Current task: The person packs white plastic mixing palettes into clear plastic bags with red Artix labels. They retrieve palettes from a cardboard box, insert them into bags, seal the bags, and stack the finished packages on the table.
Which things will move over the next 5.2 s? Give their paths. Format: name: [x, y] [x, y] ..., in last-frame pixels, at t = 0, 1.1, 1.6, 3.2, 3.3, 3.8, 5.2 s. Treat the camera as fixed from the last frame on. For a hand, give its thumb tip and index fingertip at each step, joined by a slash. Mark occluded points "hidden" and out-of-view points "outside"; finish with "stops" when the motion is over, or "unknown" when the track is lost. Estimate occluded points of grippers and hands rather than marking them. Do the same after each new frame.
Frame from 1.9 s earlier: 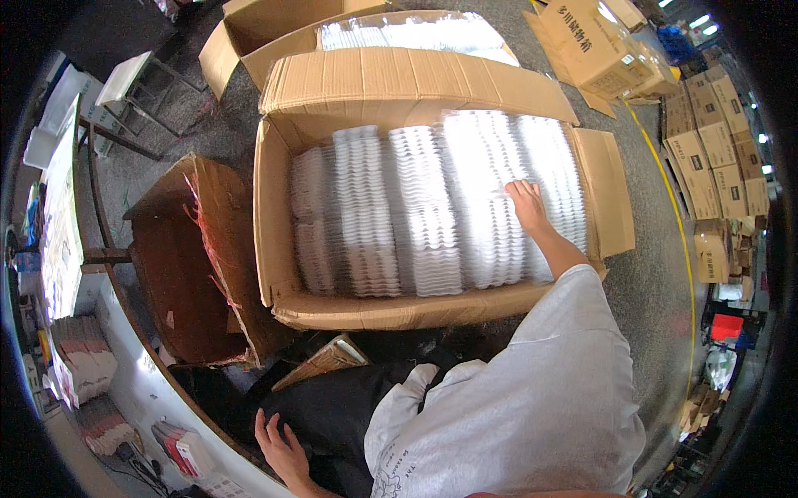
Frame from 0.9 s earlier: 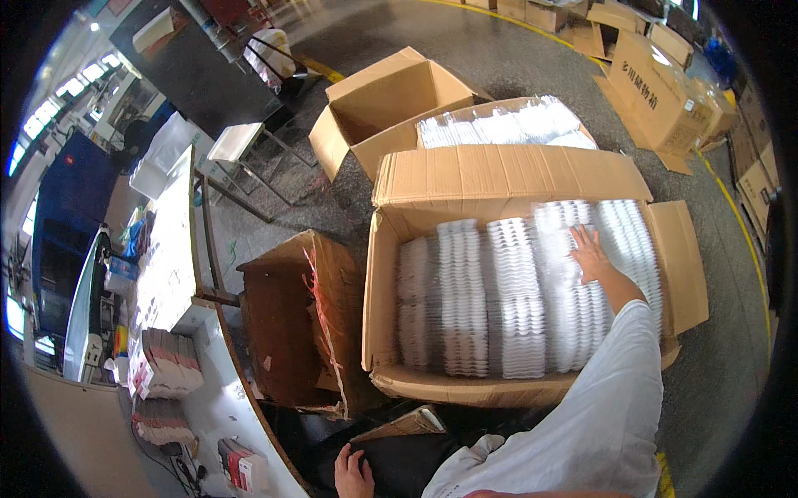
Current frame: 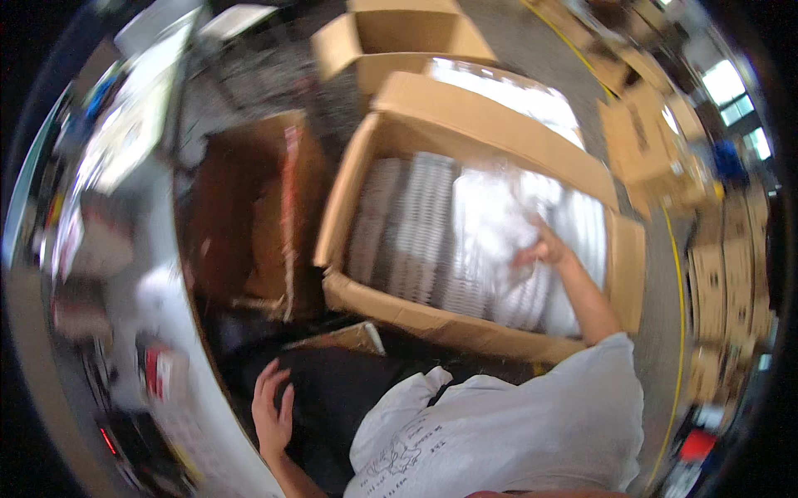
stack of bagged white palettes: [499, 222] outside outside [214, 490] [209, 487] outside outside
red Artix header card: hidden hidden hidden hidden hidden [137, 399] [200, 488]
left hand: [289, 388]/[283, 371] [307, 494]/[284, 476] outside/[267, 486] [259, 490]/[261, 488] [255, 484]/[257, 489] [234, 491]/[239, 494] outside/[231, 494]
right hand: [511, 263]/[494, 230] [261, 489]/[245, 477] [264, 468]/[222, 458] [144, 362]/[127, 350] [170, 357]/[137, 337] [155, 362]/[138, 348] [191, 477]/[190, 464]

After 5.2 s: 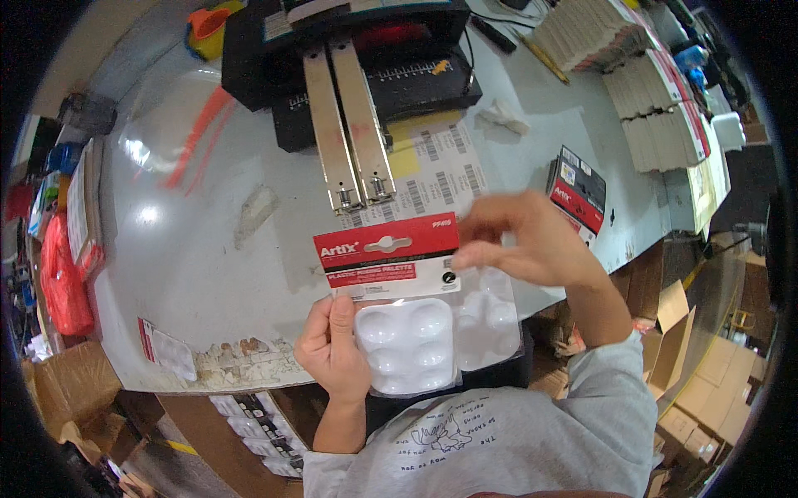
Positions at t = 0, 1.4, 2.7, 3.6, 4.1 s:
bagged white palette: [405, 342] [292, 314] [216, 357] stops
red Artix header card: [387, 255] [249, 248] [177, 323] stops
bagged white palette: hidden hidden [419, 363] [392, 278] [391, 275]
red Artix header card: hidden [567, 185] [418, 292] [348, 193] [347, 190]
left hand: [346, 297]/[357, 295] [254, 271]/[247, 269] [360, 331]/[371, 327] [323, 217]/[337, 240] [320, 219]/[337, 235]
right hand: [443, 267]/[446, 246] [538, 205]/[564, 146] [444, 310]/[447, 270] [415, 200]/[414, 210] [414, 199]/[412, 208]

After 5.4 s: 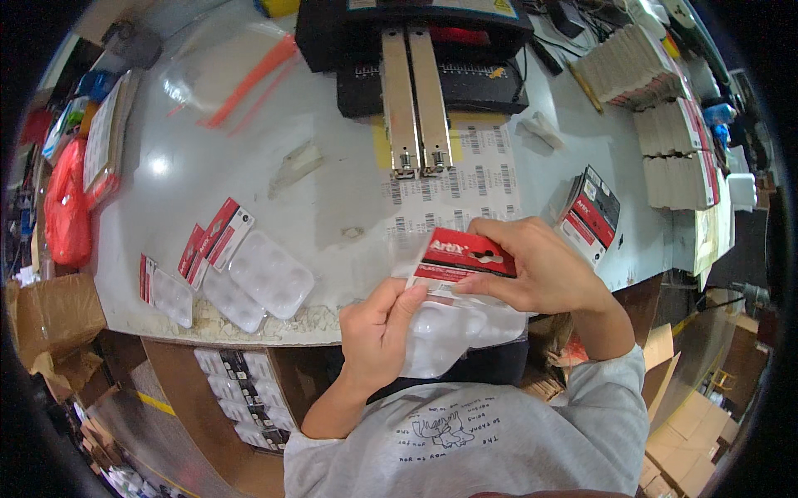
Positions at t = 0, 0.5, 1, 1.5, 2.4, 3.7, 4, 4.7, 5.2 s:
bagged white palette: [431, 336] [417, 320] [416, 254] [285, 277] [272, 295] stops
red Artix header card: [464, 264] [419, 232] [394, 161] [267, 211] [213, 245] stops
bagged white palette: hidden hidden hidden hidden [435, 331] [371, 267] [275, 244] stops
red Artix header card: hidden hidden hidden [590, 205] [466, 262] [361, 178] [243, 183] stops
bagged white palette: hidden hidden hidden hidden hidden hidden hidden [435, 329] [424, 301]
red Artix header card: hidden hidden hidden hidden hidden hidden [587, 204] [461, 258] [421, 232]
left hand: [412, 287]/[414, 289] [368, 254]/[381, 263] [363, 185]/[373, 207] [283, 230]/[271, 229] [418, 281]/[420, 284] [317, 207]/[321, 219] [370, 269]/[354, 267] [424, 280]/[423, 286] [375, 255]/[386, 269]
right hand: [464, 287]/[479, 251] [468, 260]/[467, 273] [457, 188]/[456, 200] [570, 221]/[605, 168] [455, 281]/[472, 256] [509, 187]/[517, 171] [573, 238]/[601, 181] [452, 279]/[468, 247] [474, 260]/[473, 269]

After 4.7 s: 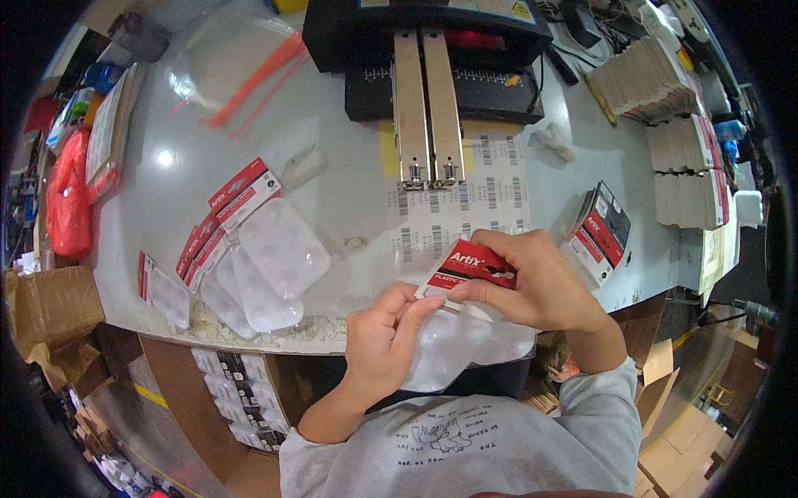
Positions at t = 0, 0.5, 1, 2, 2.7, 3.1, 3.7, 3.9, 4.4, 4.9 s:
bagged white palette: [439, 351] [428, 321] [423, 263] [322, 237] stops
red Artix header card: [469, 276] [428, 245] [402, 183] [282, 187] stops
bagged white palette: hidden hidden hidden [419, 319] [439, 346] [419, 326] [417, 261] [416, 263] [391, 266] [291, 255]
red Artix header card: hidden hidden hidden [601, 219] [476, 280] [429, 249] [398, 173] [398, 175] [382, 179] [251, 206]
left hand: [428, 297]/[427, 302] [378, 268]/[390, 282] [367, 204]/[374, 227] [386, 272]/[381, 275] [425, 300]/[427, 304] [375, 273]/[385, 273] [367, 191]/[374, 213] [369, 193]/[374, 216] [329, 203]/[334, 208] [471, 260]/[451, 255]
right hand: [458, 297]/[476, 264] [482, 277]/[480, 285] [463, 203]/[464, 220] [587, 244]/[609, 186] [463, 298]/[487, 273] [481, 282]/[481, 275] [464, 191]/[456, 205] [465, 196]/[458, 209] [518, 198]/[517, 189] [583, 245]/[612, 190]

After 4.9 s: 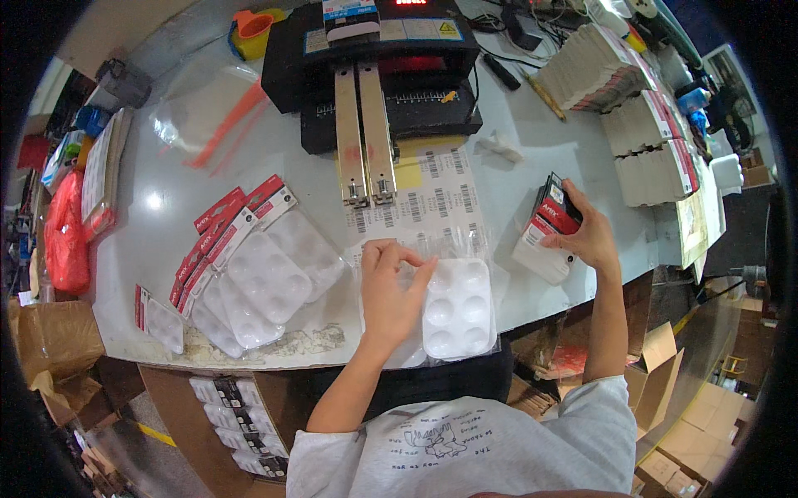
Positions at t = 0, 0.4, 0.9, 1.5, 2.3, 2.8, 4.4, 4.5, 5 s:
bagged white palette: [401, 317] [421, 342] [417, 346] [381, 288] [379, 273] [232, 293] hidden hidden hidden
red Artix header card: [557, 209] [521, 242] [431, 275] [363, 213] [357, 193] [161, 255] stops
bagged white palette: hidden hidden hidden hidden hidden [393, 323] [404, 338] [414, 349] [403, 351]
red Artix header card: hidden hidden hidden hidden hidden [563, 211] [556, 212] [459, 264] [426, 278]
left hand: [428, 266]/[410, 264] [399, 295]/[410, 292] [383, 298]/[390, 304] [330, 235]/[338, 253] [316, 224]/[325, 234] [337, 287]/[326, 259] [382, 293]/[391, 290] [397, 304]/[406, 303] [383, 303]/[388, 312]
right hand: [545, 240]/[569, 182] [505, 258]/[512, 221] [433, 293]/[442, 265] [415, 222]/[412, 238] [449, 199]/[442, 202] [596, 216]/[577, 216] [533, 220]/[550, 193] [461, 276]/[469, 238] [418, 298]/[423, 267]

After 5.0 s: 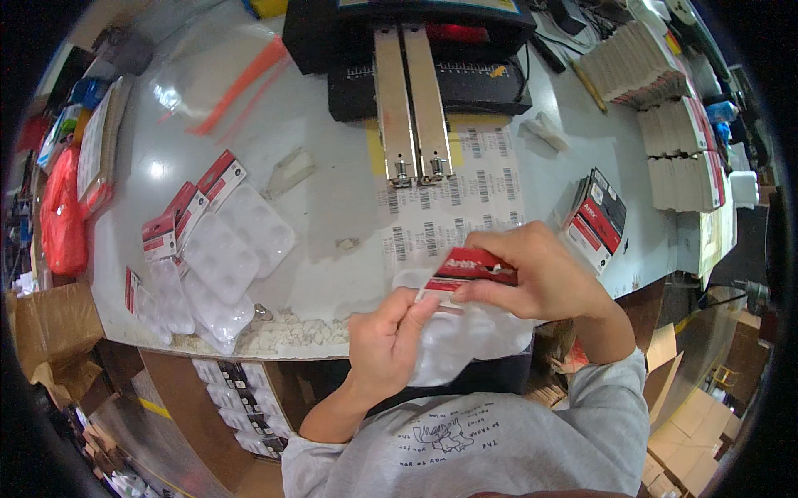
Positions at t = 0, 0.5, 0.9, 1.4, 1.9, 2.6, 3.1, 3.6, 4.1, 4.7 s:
bagged white palette: [436, 349] [421, 331] [413, 270] [312, 273] [287, 271] stops
red Artix header card: [471, 274] [425, 246] [395, 180] [285, 190] [273, 196] stops
bagged white palette: hidden hidden hidden [423, 311] [432, 314] [459, 353] [438, 343] [417, 330] [407, 260] [295, 280]
red Artix header card: hidden hidden hidden hidden hidden [533, 266] [469, 270] [416, 247] [387, 173] [269, 210]
left hand: [420, 298]/[423, 307] [373, 278]/[389, 284] [357, 203]/[366, 224] [265, 221]/[271, 225] [461, 262]/[445, 254] [440, 307]/[447, 300] [406, 295]/[411, 293] [365, 269]/[376, 278] [350, 201]/[358, 217] [467, 263]/[452, 257]
right hand: [464, 297]/[470, 261] [481, 274]/[477, 284] [452, 194]/[451, 211] [539, 127]/[545, 108] [591, 202]/[605, 159] [530, 285]/[536, 242] [481, 291]/[487, 259] [476, 274]/[469, 283] [461, 200]/[453, 198] [585, 220]/[605, 191]

